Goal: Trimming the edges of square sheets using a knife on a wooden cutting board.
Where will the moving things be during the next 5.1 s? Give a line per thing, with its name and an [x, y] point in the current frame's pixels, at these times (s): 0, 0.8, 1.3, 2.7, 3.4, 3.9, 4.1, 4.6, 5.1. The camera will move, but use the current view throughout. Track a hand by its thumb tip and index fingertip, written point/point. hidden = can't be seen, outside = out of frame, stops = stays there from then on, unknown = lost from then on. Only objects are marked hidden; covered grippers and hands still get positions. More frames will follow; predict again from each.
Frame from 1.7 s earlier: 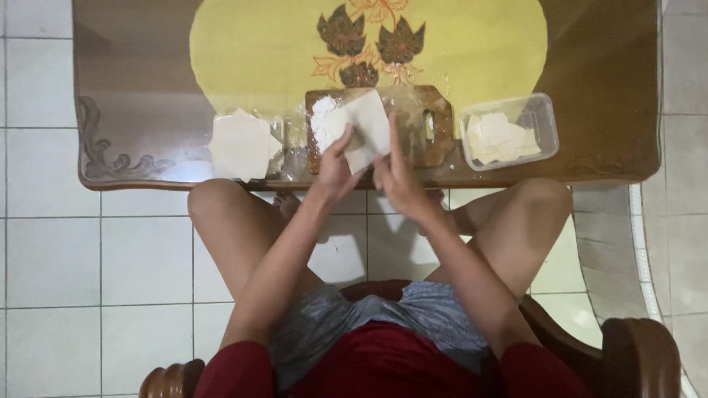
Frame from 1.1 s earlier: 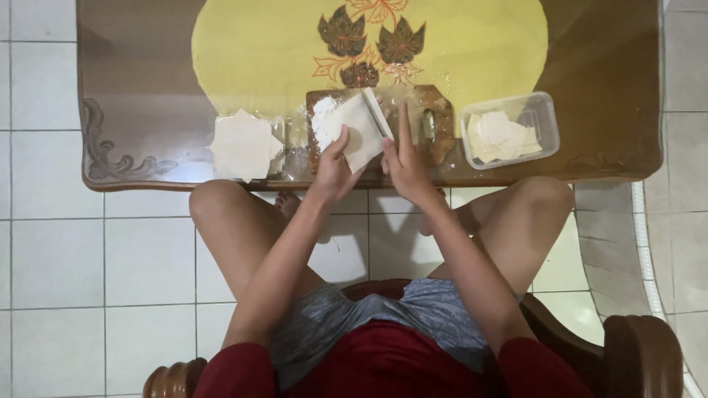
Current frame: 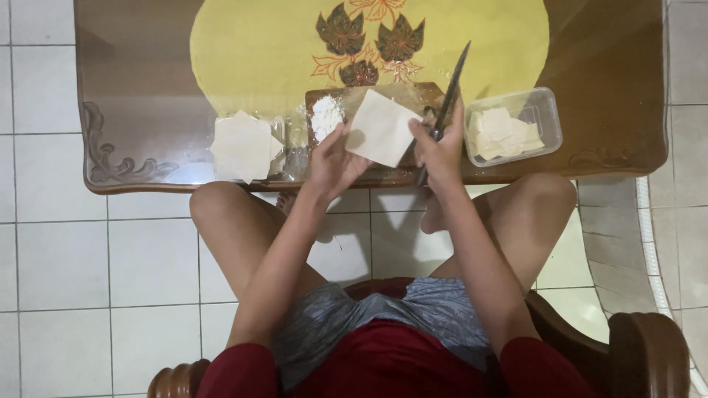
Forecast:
metal kitchen knife: [442, 116] [378, 149] [387, 134] [417, 143] [406, 159] [410, 151] [394, 164] [374, 154] [378, 170]
small stack of dough sheets: [383, 128] [363, 124] [358, 121] [289, 115] [293, 105] [253, 104] [260, 104] [271, 105] [278, 105]
left hand: [347, 122]/[375, 110] [346, 110]/[374, 108] [338, 112]/[366, 105] [266, 103]/[277, 97] [272, 108]/[280, 96] [227, 97]/[241, 81] [235, 97]/[248, 79] [254, 93]/[263, 80] [262, 92]/[270, 78]
right hand: [413, 121]/[457, 90] [378, 152]/[396, 112] [391, 131]/[410, 89] [414, 149]/[411, 131] [408, 170]/[405, 150] [411, 159]/[409, 138] [394, 172]/[389, 152] [380, 163]/[374, 142] [381, 174]/[377, 152]

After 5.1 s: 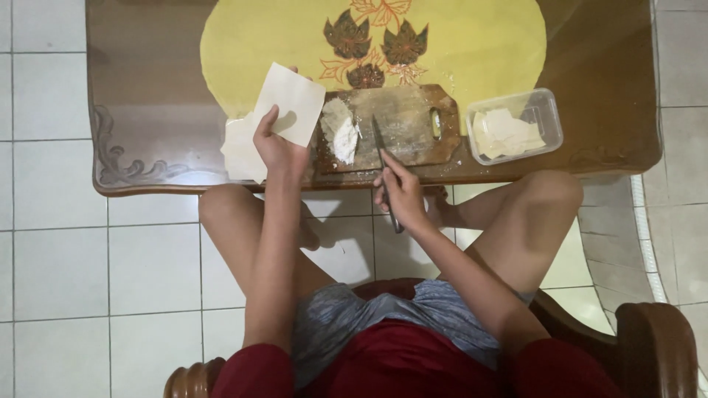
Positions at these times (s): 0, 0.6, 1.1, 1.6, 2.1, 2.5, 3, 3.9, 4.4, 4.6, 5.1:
metal kitchen knife: [385, 169] [398, 162] [401, 180] [400, 166] [431, 146] [430, 141] [407, 142] stops
small stack of dough sheets: [289, 105] [300, 104] [305, 105] [328, 114] [405, 143] [405, 134] stops
left hand: [277, 91]/[282, 79] [289, 94]/[294, 82] [294, 96]/[295, 90] [317, 105]/[320, 103] [404, 146]/[410, 113] [390, 141]/[400, 108] [389, 167]/[401, 150] [393, 158]/[401, 138] stops
right hand: [389, 173]/[384, 152] [401, 161]/[399, 142] [403, 181]/[404, 159] [403, 168]/[402, 146] [428, 146]/[432, 125] [428, 151]/[434, 124] [410, 159]/[411, 135] [407, 165]/[406, 138] [407, 161]/[407, 138] [407, 163]/[407, 142] [409, 168]/[408, 146]

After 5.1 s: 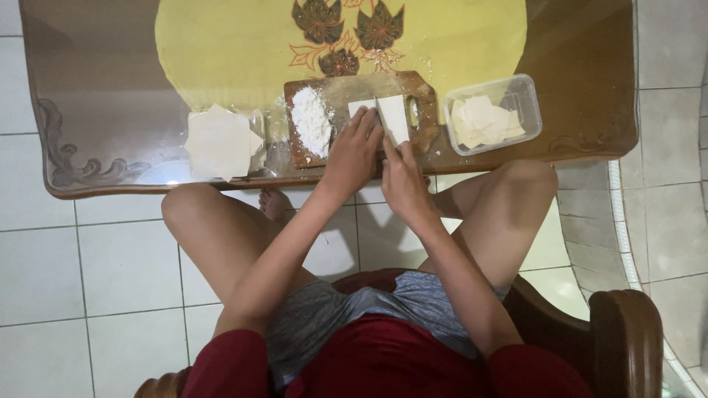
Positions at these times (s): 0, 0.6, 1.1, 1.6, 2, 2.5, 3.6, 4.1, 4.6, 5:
metal kitchen knife: [386, 136] [386, 141] [387, 147] [388, 153] [389, 156] [391, 164] [424, 146] stops
small stack of dough sheets: [378, 123] [378, 123] [378, 123] [378, 123] [378, 123] [378, 123] [374, 124] [374, 124] [385, 125] [395, 117]
left hand: [375, 149]/[379, 133] [374, 147]/[381, 128] [375, 145]/[380, 128] [373, 147]/[378, 131] [375, 144]/[380, 126] [376, 144]/[379, 128] [367, 126]/[354, 95] [367, 125]/[353, 91] [379, 132]/[382, 111] [394, 108]/[394, 88]
right hand: [388, 161]/[386, 138] [389, 166]/[387, 140] [390, 171]/[388, 147] [390, 178]/[389, 153] [391, 183]/[390, 157] [394, 192]/[391, 166] [421, 159]/[424, 133] [414, 162]/[417, 136] stops

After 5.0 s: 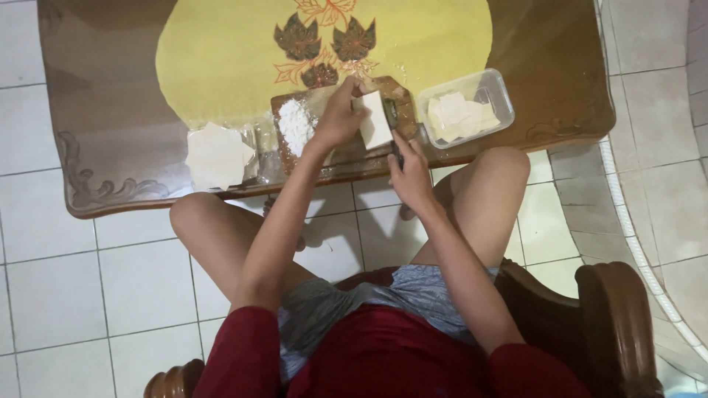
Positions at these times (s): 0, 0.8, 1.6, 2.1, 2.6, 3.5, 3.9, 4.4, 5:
metal kitchen knife: [395, 144] [381, 140] [385, 140] [394, 139] [399, 130] [384, 138] stops
small stack of dough sheets: [372, 119] [363, 127] [359, 127] [359, 128] [357, 127] [352, 126] stops
left hand: [369, 111]/[366, 93] [361, 125]/[364, 102] [352, 121]/[364, 102] [357, 123]/[366, 108] [349, 121]/[358, 114] [339, 145]/[347, 113] [336, 145]/[344, 113] [347, 140]/[340, 118] [351, 138]/[339, 122]
right hand: [391, 158]/[393, 132] [381, 156]/[380, 133] [381, 152]/[383, 128] [390, 147]/[393, 121] [397, 142]/[401, 117] [385, 156]/[384, 132] stops

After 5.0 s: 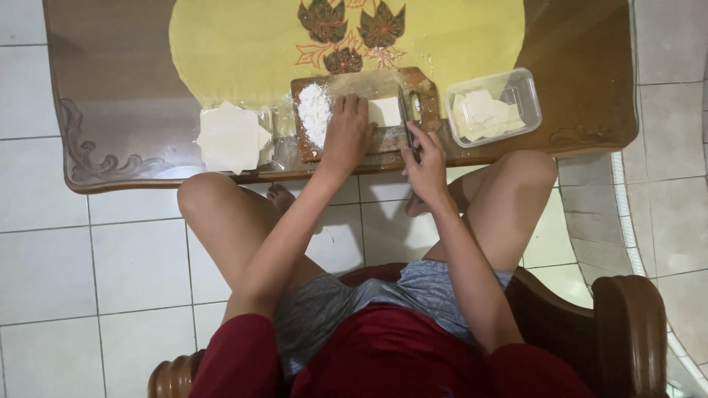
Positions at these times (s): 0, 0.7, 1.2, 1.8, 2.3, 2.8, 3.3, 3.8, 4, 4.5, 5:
metal kitchen knife: [409, 132] [410, 132] [409, 132] [407, 135] [412, 137] [409, 135] [380, 150] stops
left hand: [374, 128]/[364, 110] [382, 124]/[369, 108] [389, 128]/[377, 105] [392, 125]/[382, 104] [394, 131]/[388, 107] [386, 127]/[382, 110] [372, 161]/[370, 131] [376, 159]/[375, 131] stops
right hand: [406, 148]/[408, 124] [407, 147]/[409, 123] [407, 149]/[410, 124] [405, 150]/[407, 127] [411, 147]/[413, 124] [408, 148]/[410, 124] [378, 163]/[378, 132] [377, 161]/[377, 134] [378, 159]/[378, 136] stops

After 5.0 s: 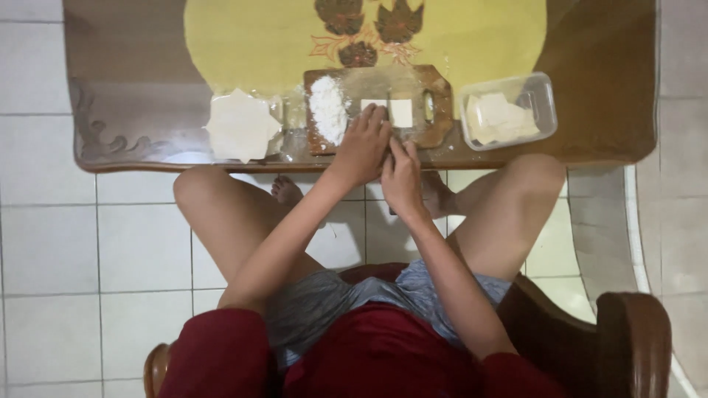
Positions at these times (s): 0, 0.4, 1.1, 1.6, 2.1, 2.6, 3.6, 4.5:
metal kitchen knife: [391, 148] [393, 143] [393, 143] [392, 142] [391, 146] [391, 163] [413, 147] [393, 148]
left hand: [387, 156]/[385, 129] [394, 153]/[390, 129] [390, 146]/[390, 128] [384, 155]/[387, 129] [386, 153]/[387, 130] [390, 148]/[388, 124] [378, 127]/[378, 103] [379, 130]/[377, 103]
right hand: [391, 155]/[386, 132] [393, 155]/[393, 133] [394, 153]/[391, 130] [391, 152]/[389, 127] [392, 158]/[388, 133] [391, 173]/[391, 152] [410, 151]/[417, 129] [393, 154]/[395, 132]

